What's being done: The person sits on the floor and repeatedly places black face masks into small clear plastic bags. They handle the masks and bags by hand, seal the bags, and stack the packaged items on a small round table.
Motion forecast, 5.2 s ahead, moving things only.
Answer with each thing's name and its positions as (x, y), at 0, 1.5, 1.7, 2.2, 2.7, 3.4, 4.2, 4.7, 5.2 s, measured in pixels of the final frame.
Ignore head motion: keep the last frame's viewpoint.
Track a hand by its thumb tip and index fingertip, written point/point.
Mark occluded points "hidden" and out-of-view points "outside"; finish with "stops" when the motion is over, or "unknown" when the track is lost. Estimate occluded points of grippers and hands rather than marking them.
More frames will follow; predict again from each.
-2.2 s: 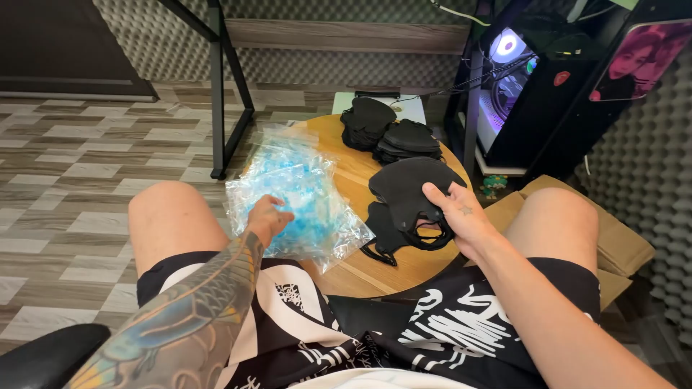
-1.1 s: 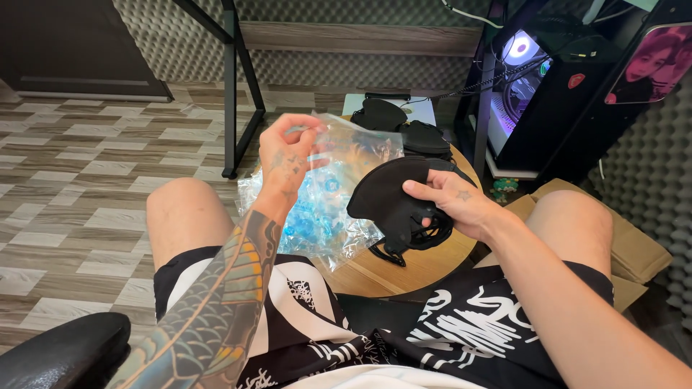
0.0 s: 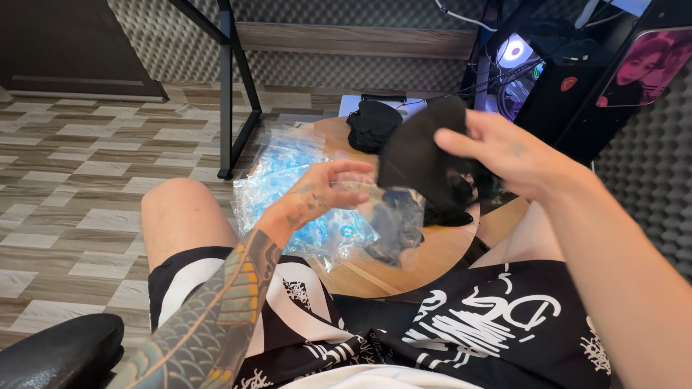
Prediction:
stack of black face masks: (430, 157) (399, 193) (385, 206) (375, 216) (369, 211) (371, 198) (375, 190) (373, 182) (366, 182)
clear plastic zip bag: (373, 216) (378, 212) (374, 213) (372, 215) (368, 206) (370, 189) (377, 182) (379, 162) (367, 162)
left hand: (367, 199)/(374, 171) (379, 199)/(378, 160) (384, 198)/(386, 157) (383, 201)/(386, 153) (377, 194)/(379, 147) (391, 186)/(386, 125) (382, 164)/(376, 110) (377, 143)/(382, 92) (363, 133)/(354, 93)
right hand: (436, 138)/(416, 138) (390, 180)/(384, 179) (378, 185)/(378, 183) (372, 189)/(368, 196) (362, 179)/(361, 188) (362, 163)/(364, 169) (376, 126)/(366, 138) (372, 152)/(367, 154) (409, 106)/(417, 76)

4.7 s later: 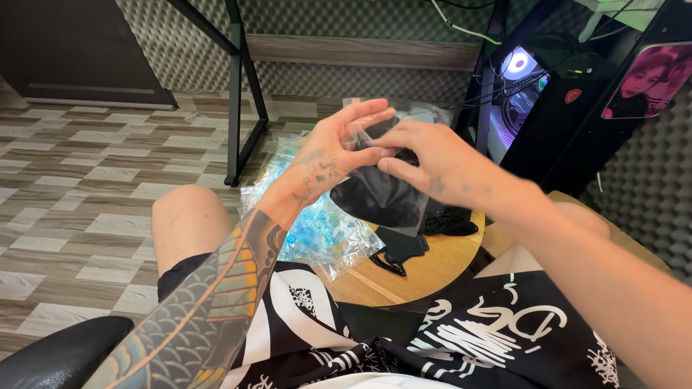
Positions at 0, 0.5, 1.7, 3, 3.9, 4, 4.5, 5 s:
stack of black face masks: (381, 192) (374, 192) (393, 194) (394, 185) (394, 193) stops
clear plastic zip bag: (386, 173) (374, 172) (396, 184) (397, 176) (393, 182) (392, 180) (399, 180) (397, 178)
left hand: (384, 154)/(389, 105) (371, 144)/(362, 106) (362, 140)/(373, 128) (354, 145)/(356, 112) (367, 144)/(373, 144) (363, 143)/(371, 142) (362, 160)/(367, 166) (384, 144)/(375, 164)
right hand: (379, 164)/(375, 164) (416, 119)/(424, 89) (431, 139)/(420, 130) (440, 125)/(427, 123) (408, 141)/(405, 146) (413, 137)/(405, 146) (427, 149)/(414, 150) (439, 148)/(426, 152)

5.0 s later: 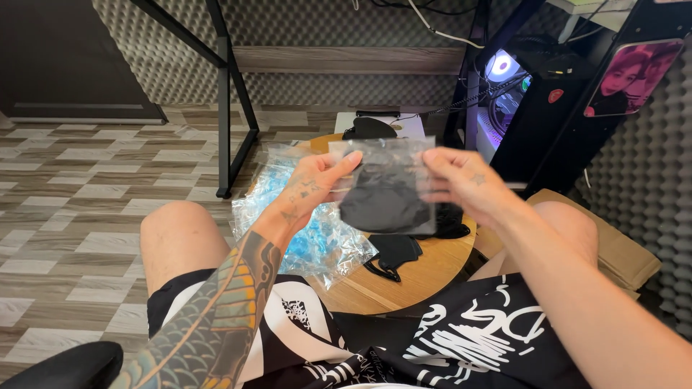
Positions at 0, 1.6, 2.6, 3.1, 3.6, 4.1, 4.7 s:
stack of black face masks: hidden (395, 241) (391, 239) (389, 239) (393, 240) (398, 234) (356, 224)
left hand: (369, 154)/(362, 173) (294, 239)/(290, 238) (320, 260)/(320, 257) (316, 260)/(317, 258) (337, 256)/(336, 252) (382, 226)/(357, 238) (354, 224)/(356, 229)
right hand: (425, 155)/(413, 160) (636, 174)/(641, 163) (404, 249)/(434, 244) (400, 249)/(418, 245) (407, 239)/(417, 242) (417, 229)/(424, 230) (433, 217)/(438, 212)

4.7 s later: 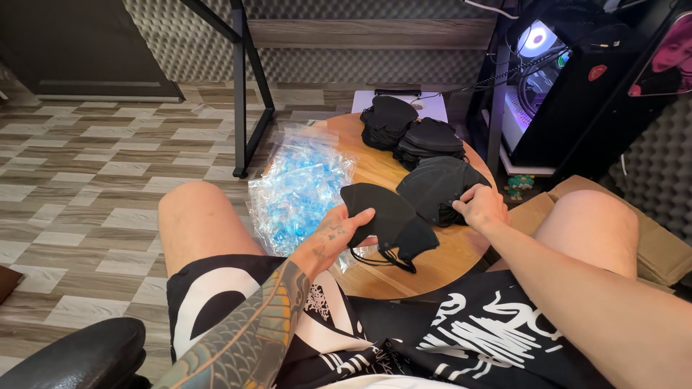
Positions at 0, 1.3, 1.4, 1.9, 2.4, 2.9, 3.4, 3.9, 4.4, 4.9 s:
stack of black face masks: (375, 211) (376, 196) (372, 199) (371, 198) (358, 197) (360, 204) (358, 208) (374, 205) (363, 205) (365, 205)
black face mask: (438, 189) (389, 196) (382, 199) (391, 203) hidden hidden hidden hidden hidden hidden
black face mask: hidden hidden hidden hidden (410, 231) (413, 226) (423, 216) (389, 197) hidden hidden
left hand: (373, 211)/(374, 216) (374, 182)/(380, 188) (378, 195)/(375, 199) (370, 185)/(372, 200) (368, 192)/(366, 201) (367, 199)/(364, 207) (363, 202)/(361, 209) (342, 167)/(360, 196) (376, 198)/(374, 210) (379, 199)/(376, 211)
right hand: (455, 204)/(460, 199) (405, 219)/(403, 227) (402, 222)/(401, 232) (409, 195)/(418, 198) (420, 224)/(437, 225) (424, 234)/(430, 227) (446, 220)/(450, 214) (418, 190)/(423, 185) (437, 231)/(448, 233) (433, 235)/(444, 228)

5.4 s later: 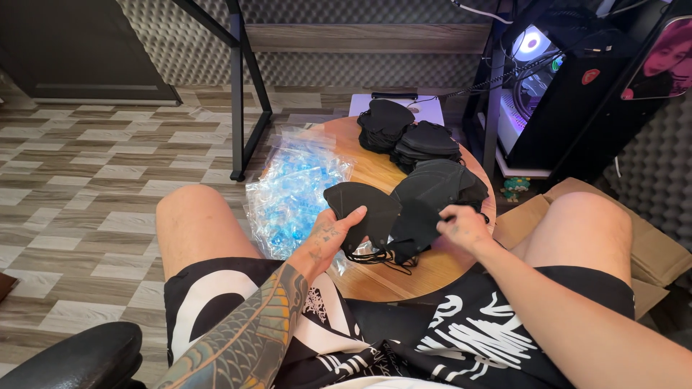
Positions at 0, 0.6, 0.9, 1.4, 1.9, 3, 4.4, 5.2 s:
stack of black face masks: (362, 211) (367, 213) (368, 210) (363, 209) (362, 212) (368, 215) (377, 186) (377, 179)
black face mask: (416, 224) (386, 206) (375, 210) hidden hidden hidden hidden hidden
black face mask: hidden (412, 245) (412, 245) (408, 240) (408, 238) (378, 215) hidden hidden
black face mask: hidden hidden hidden hidden hidden (437, 183) (436, 179) (388, 179)
left hand: (374, 204)/(370, 215) (365, 191)/(365, 206) (368, 196)/(362, 212) (364, 204)/(356, 218) (355, 209)/(345, 222) (376, 203)/(356, 216) (384, 180)/(375, 190) (386, 170)/(374, 181)
right hand: (437, 223)/(439, 215) (413, 194)/(410, 193) (392, 206)/(403, 199) (417, 245)/(431, 240) (420, 250)/(427, 240) (398, 208)/(404, 210) (444, 182)/(448, 176) (406, 171)/(410, 169)

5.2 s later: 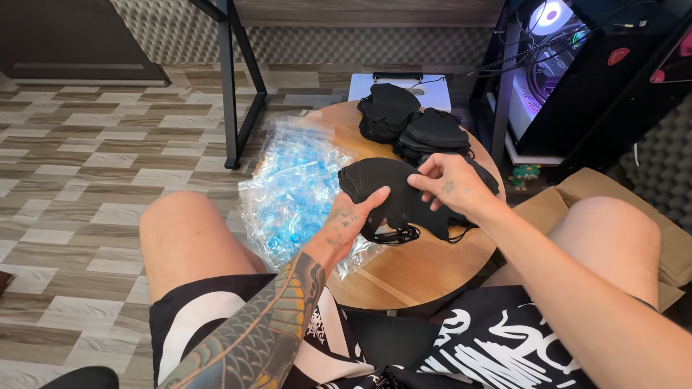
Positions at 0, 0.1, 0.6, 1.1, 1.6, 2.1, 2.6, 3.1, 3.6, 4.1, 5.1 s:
stack of black face masks: (379, 190) (375, 189) (371, 190) (372, 191) (385, 190) (385, 195) (379, 195) (383, 195) (382, 191) (383, 193) (393, 197)
black face mask: hidden (439, 209) (434, 197) (443, 178) (396, 189) hidden hidden hidden hidden hidden hidden
black face mask: hidden hidden hidden hidden hidden (445, 182) (442, 183) (447, 162) (418, 169) (391, 195) hidden
black face mask: hidden hidden hidden hidden hidden hidden hidden hidden hidden (447, 190) (450, 176)
left hand: (390, 183)/(376, 190) (389, 184)/(378, 189) (384, 184)/(373, 188) (384, 184)/(372, 188) (395, 173)/(375, 189) (392, 189)/(379, 193) (387, 190)/(373, 194) (390, 190)/(379, 193) (380, 161)/(369, 183) (408, 187)/(379, 187) (410, 189)/(382, 189)
right hand: (412, 180)/(417, 177) (413, 173)/(421, 171) (439, 190)/(451, 173) (462, 162)/(464, 151) (417, 180)/(425, 170) (438, 180)/(443, 154) (449, 174)/(455, 169) (461, 156)/(462, 148) (433, 148)/(435, 146) (428, 163)/(432, 163) (469, 167)/(470, 164)

